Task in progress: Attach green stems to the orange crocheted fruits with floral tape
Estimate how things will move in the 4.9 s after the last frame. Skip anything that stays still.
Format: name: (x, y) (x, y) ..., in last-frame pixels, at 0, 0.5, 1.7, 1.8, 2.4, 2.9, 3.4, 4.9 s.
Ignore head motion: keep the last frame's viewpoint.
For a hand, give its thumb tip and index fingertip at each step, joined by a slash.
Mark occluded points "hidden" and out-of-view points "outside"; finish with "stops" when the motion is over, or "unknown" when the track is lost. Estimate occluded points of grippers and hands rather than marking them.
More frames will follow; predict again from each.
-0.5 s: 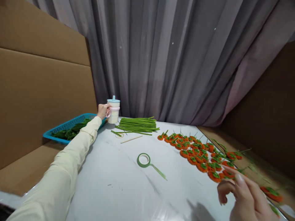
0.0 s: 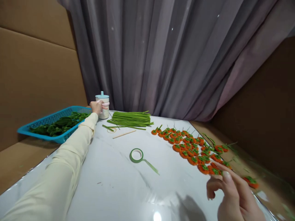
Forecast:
strip of green floral tape: (152, 167) (152, 167) (157, 175) (158, 176) (157, 175) (155, 181) (156, 181) hidden
right hand: (225, 175)/(215, 167) (196, 176)/(189, 175) (161, 203)/(162, 173) (162, 200)/(162, 173) (158, 183)/(159, 178) (155, 184)/(162, 194) (156, 183)/(156, 191) (160, 186)/(158, 185)

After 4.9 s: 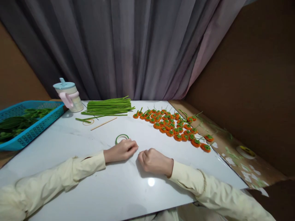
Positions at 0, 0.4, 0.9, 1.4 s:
right hand: (144, 160)/(142, 160) (175, 156)/(175, 162) (262, 169)/(251, 175) (268, 170)/(252, 166)

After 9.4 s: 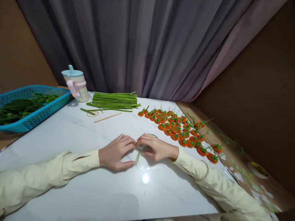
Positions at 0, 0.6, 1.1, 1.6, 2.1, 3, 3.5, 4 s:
orange crocheted fruit: (141, 114) (141, 114) (141, 114) (130, 137) (130, 118) (128, 117) (131, 117) (131, 116)
left hand: (133, 162)/(133, 154) (132, 131)/(132, 129) (142, 117)/(142, 115) (132, 139)/(133, 136) (133, 121)/(132, 119) (132, 121)/(129, 118) (131, 123)/(134, 115) (131, 123)/(135, 114)
right hand: (142, 154)/(136, 149) (141, 152)/(142, 152) (145, 141)/(145, 142) (144, 138)/(145, 140) (133, 118)/(134, 121) (127, 113)/(131, 120) (130, 113)/(131, 120) (131, 113)/(132, 119)

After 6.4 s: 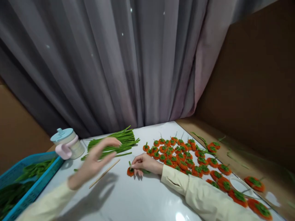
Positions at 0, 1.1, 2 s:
orange crocheted fruit: (131, 172) (125, 168) (125, 170)

